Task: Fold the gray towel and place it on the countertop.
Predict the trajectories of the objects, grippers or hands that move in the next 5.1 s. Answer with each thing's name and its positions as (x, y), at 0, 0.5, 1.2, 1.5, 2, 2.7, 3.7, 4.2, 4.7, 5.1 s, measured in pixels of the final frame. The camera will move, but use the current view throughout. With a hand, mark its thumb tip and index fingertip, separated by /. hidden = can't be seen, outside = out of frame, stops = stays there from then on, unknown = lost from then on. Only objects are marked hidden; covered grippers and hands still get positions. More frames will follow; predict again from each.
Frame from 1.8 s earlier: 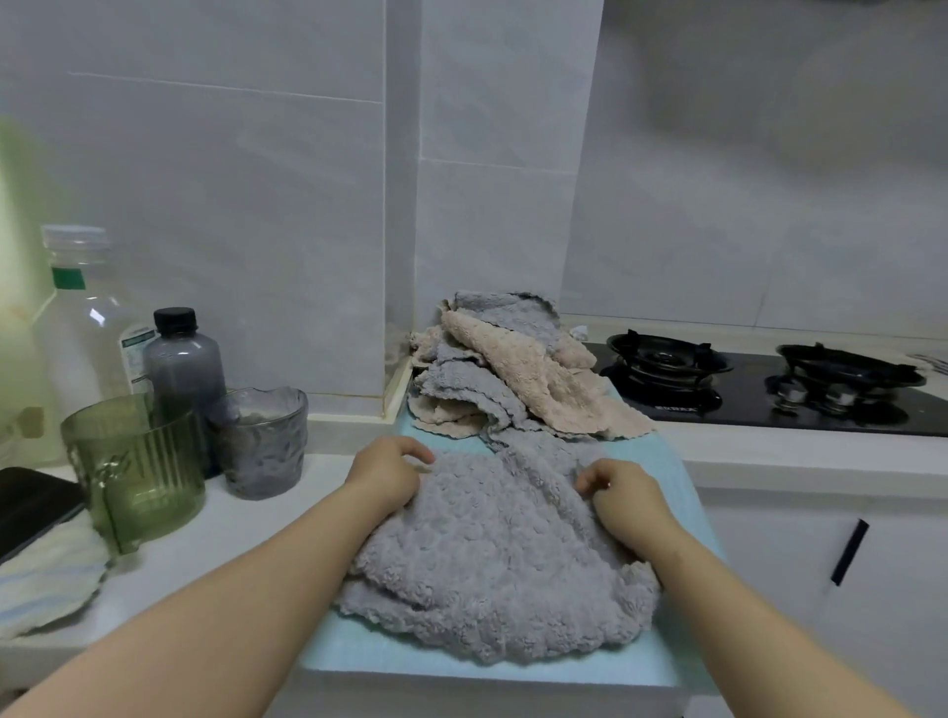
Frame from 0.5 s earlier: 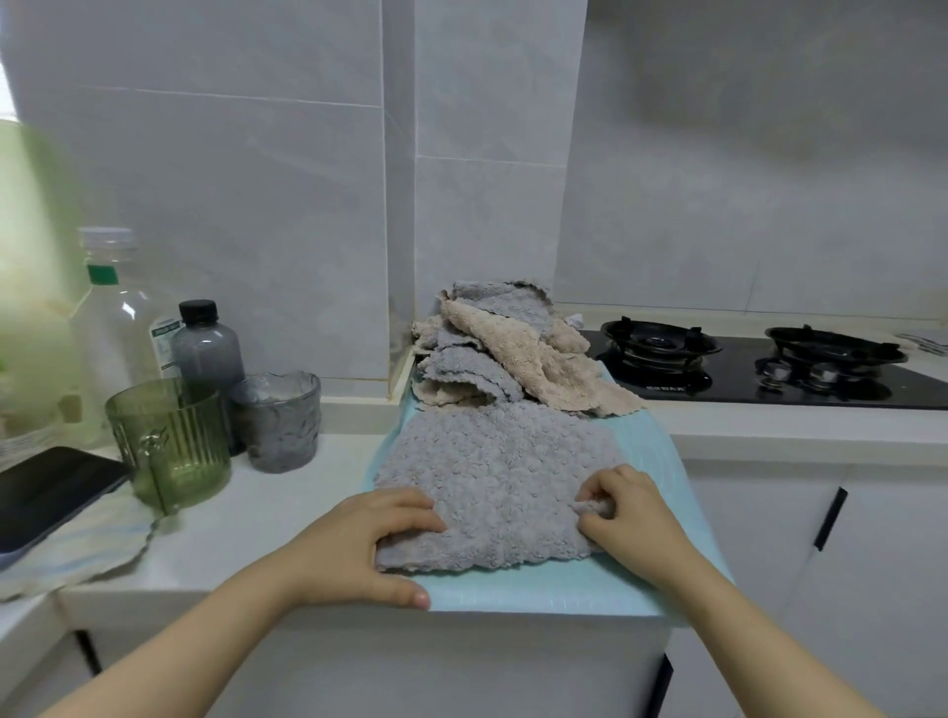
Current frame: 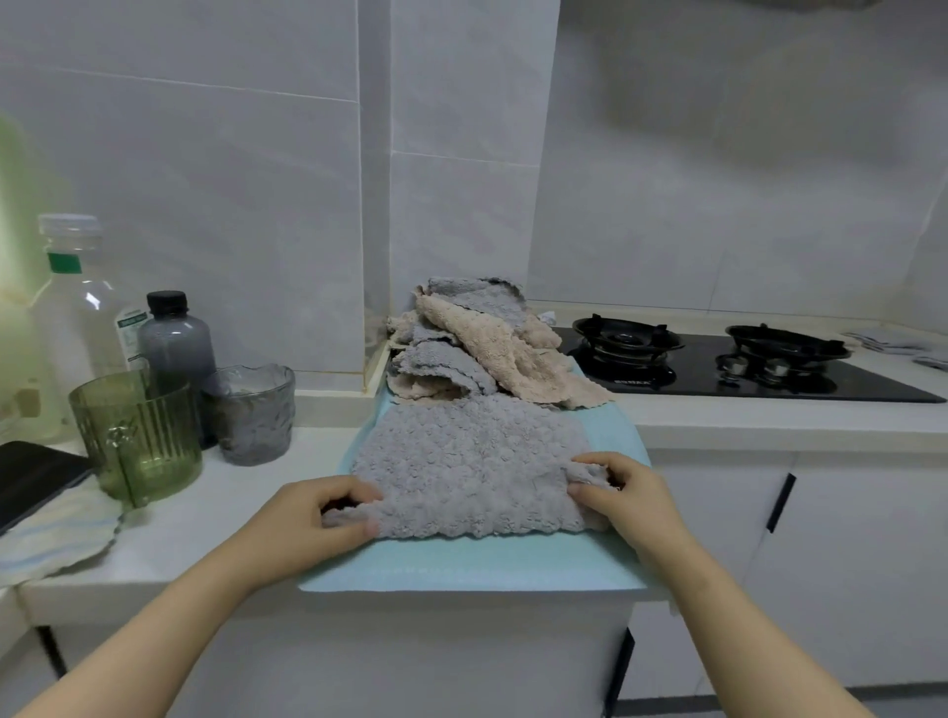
gray textured towel: (474, 471) (486, 476) (489, 483) (484, 490) (482, 492) (478, 487) (493, 492) (494, 488) (484, 484) (442, 480)
left hand: (380, 528)/(390, 513) (371, 495)/(372, 480) (390, 420)/(378, 430) (378, 439)/(376, 444) (382, 442)/(386, 441) (376, 427)/(377, 431) (471, 475)/(464, 441) (482, 478)/(478, 421) (444, 475)/(451, 420) (367, 429)/(381, 420)
right hand: (568, 487)/(567, 463) (634, 477)/(616, 475) (611, 431)/(600, 439) (597, 445)/(587, 453) (583, 452)/(586, 460) (572, 442)/(571, 450) (595, 444)/(585, 446) (588, 481)/(614, 496) (579, 461)/(602, 459) (475, 404)/(486, 406)

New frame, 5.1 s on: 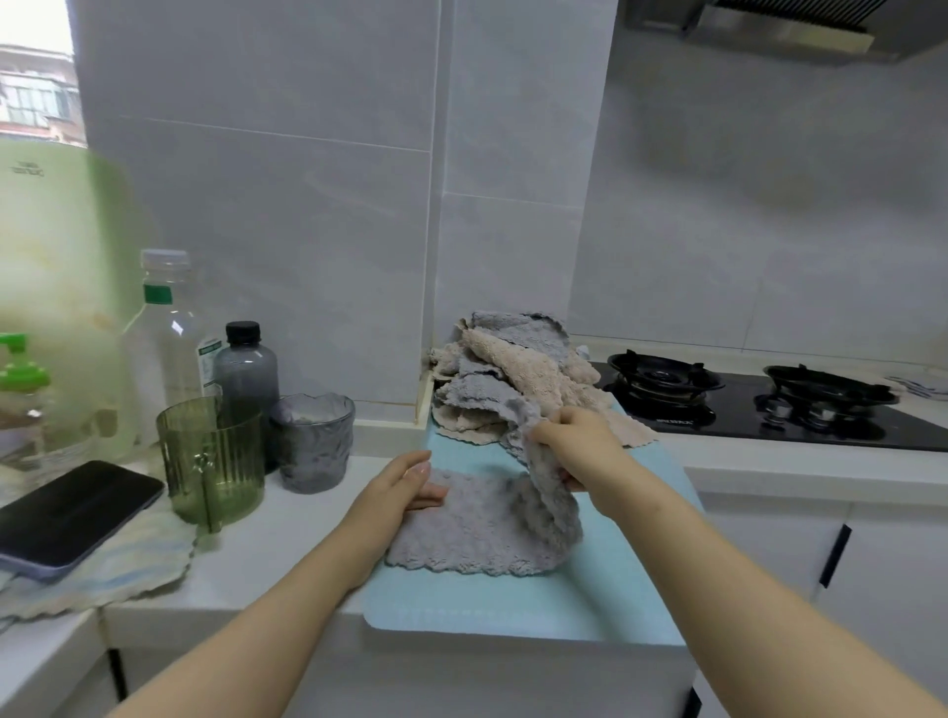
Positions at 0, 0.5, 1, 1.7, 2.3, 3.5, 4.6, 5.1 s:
gray textured towel: (504, 518) (467, 513) (472, 514) (468, 522) (476, 515) (479, 478) outside outside
left hand: (427, 463)/(438, 454) (440, 487)/(451, 466) (409, 454)/(423, 432) (444, 497)/(439, 470) (443, 495)/(424, 458) (423, 484)/(439, 476) (898, 464)/(874, 429) outside
right hand: (538, 442)/(552, 445) (504, 478)/(505, 482) (524, 470)/(521, 455) (494, 502)/(493, 475) (496, 505)/(517, 502) (523, 490)/(524, 449) outside outside

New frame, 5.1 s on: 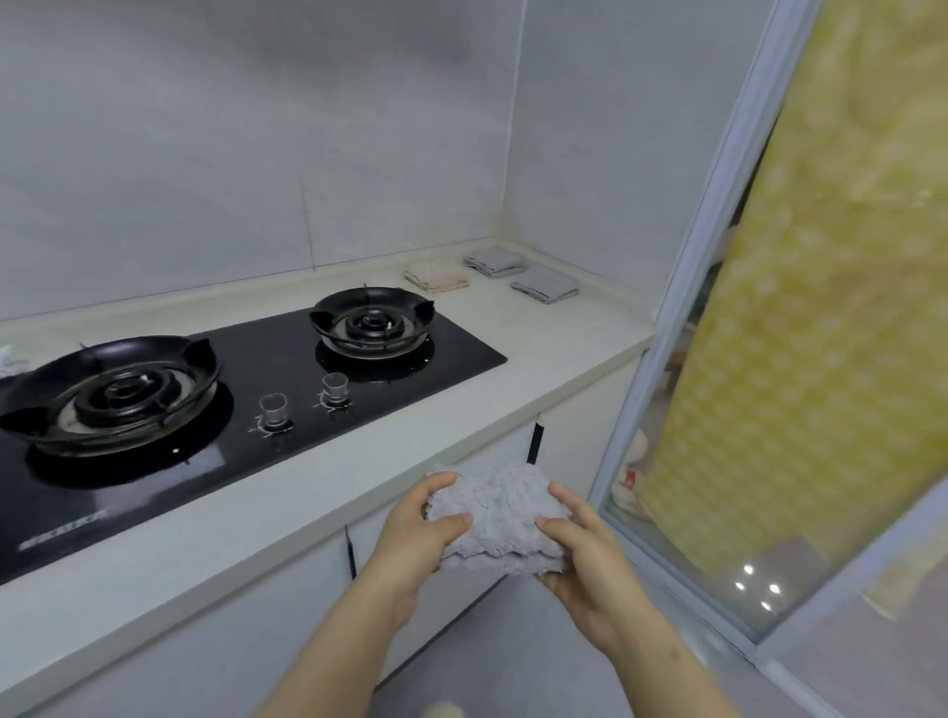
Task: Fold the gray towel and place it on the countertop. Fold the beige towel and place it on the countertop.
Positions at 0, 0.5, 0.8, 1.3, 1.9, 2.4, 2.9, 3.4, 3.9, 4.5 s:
gray textured towel: (499, 517) (529, 320) (527, 301) (507, 300) (498, 292) (507, 281) (513, 269) hidden hidden hidden
left hand: (469, 508)/(462, 470) (509, 329)/(505, 302) (507, 315)/(506, 291) (492, 327)/(479, 315) (483, 315)/(470, 305) (482, 296)/(460, 292) (438, 305)/(433, 299) (309, 419)/(299, 409) outside outside
right hand: (531, 524)/(535, 484) (549, 335)/(555, 313) (546, 317)/(545, 298) (526, 317)/(520, 306) (512, 311)/(504, 305) (517, 293)/(514, 286) (463, 296)/(460, 292) (343, 397)/(339, 398) (89, 698)/outside outside

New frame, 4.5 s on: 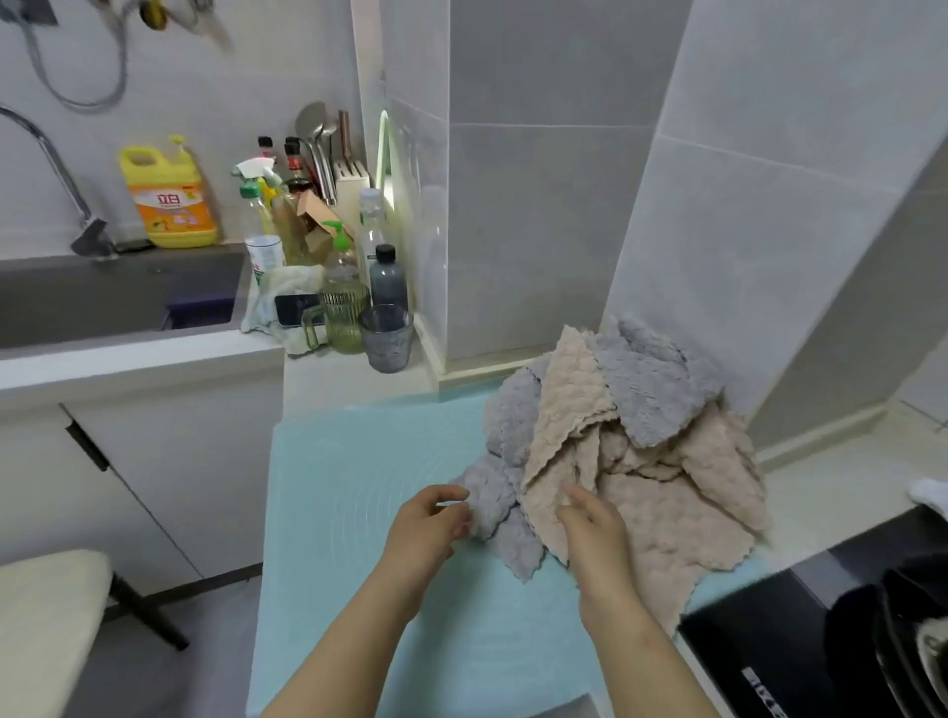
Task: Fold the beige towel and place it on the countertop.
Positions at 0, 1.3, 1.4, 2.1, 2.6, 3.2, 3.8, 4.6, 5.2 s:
beige textured towel: (564, 429) (488, 576) (487, 563) (467, 545) (523, 521) (516, 498) (519, 491) (525, 493) (537, 557)
left hand: (466, 506)/(474, 496) (386, 478)/(405, 467) (383, 458)/(400, 448) (377, 426)/(416, 419) (384, 422)/(405, 420) (379, 391)/(379, 404) (380, 408)/(389, 389) (388, 395)/(395, 388) (395, 414)/(418, 406)
right hand: (553, 507)/(551, 479) (366, 590)/(380, 573) (376, 566)/(391, 553) (392, 456)/(429, 463) (379, 456)/(409, 456) (327, 428)/(370, 450) (366, 442)/(380, 443) (350, 447)/(366, 458) (413, 458)/(461, 476)

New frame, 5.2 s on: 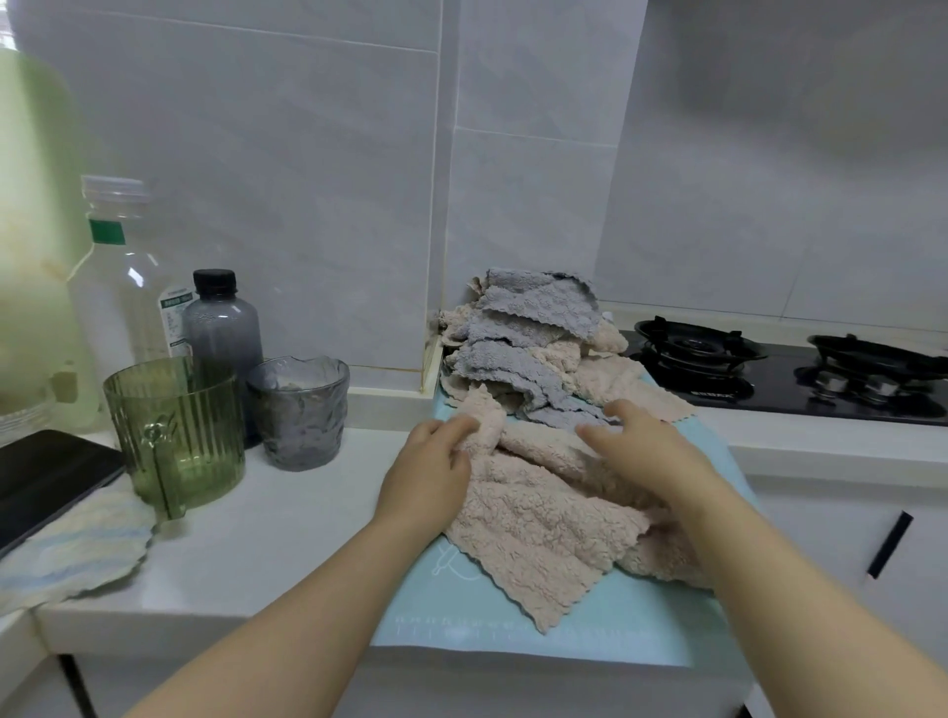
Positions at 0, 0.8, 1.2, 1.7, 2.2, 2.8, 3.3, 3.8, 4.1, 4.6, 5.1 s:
beige textured towel: (545, 508) (535, 459) (538, 453) (546, 443) (551, 454) (549, 460) (562, 513) (603, 679) (608, 625) (561, 532) (551, 547)
left hand: (463, 445)/(477, 415) (474, 398)/(471, 351) (483, 396)/(489, 370) (539, 541)/(532, 501) (459, 476)/(460, 471) (430, 505)/(446, 488) (421, 564)/(440, 544) (377, 595)/(388, 617) (407, 504)/(420, 501) (428, 427)/(444, 435) (446, 443)/(446, 441)
right hand: (578, 421)/(602, 403) (607, 418)/(614, 404) (616, 413)/(614, 390) (638, 516)/(634, 477) (652, 535)/(631, 522) (698, 537)/(665, 511) (734, 574)/(699, 562) outside (787, 605)/(781, 581) (678, 478)/(676, 485) (648, 494)/(650, 487)

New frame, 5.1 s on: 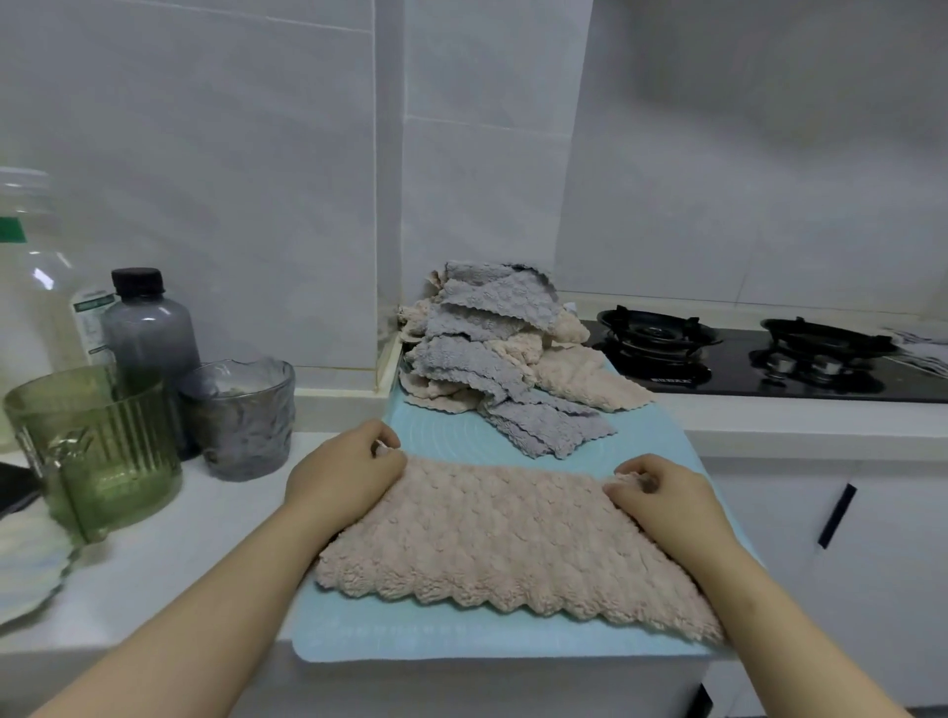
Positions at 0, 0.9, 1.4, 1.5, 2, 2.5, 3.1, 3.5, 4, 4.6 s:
beige textured towel: (511, 543) (516, 546) (524, 494) (520, 506) (517, 503) (507, 505) (516, 516) (517, 512) (521, 511) (450, 503)
left hand: (401, 443)/(401, 441) (390, 464)/(375, 474) (397, 422)/(395, 436) (409, 427)/(398, 441) (395, 428)/(390, 410) (386, 509)/(378, 496) (365, 506)/(383, 521) (464, 534)/(474, 490) (520, 527)/(515, 478) (361, 402)/(376, 419)
right hand: (606, 483)/(608, 476) (607, 501)/(633, 502) (618, 414)/(628, 432) (617, 422)/(623, 462) (617, 436)/(628, 444) (642, 513)/(650, 480) (676, 524)/(674, 520) (636, 514)/(680, 525) (634, 520)/(674, 534) (435, 388)/(446, 412)

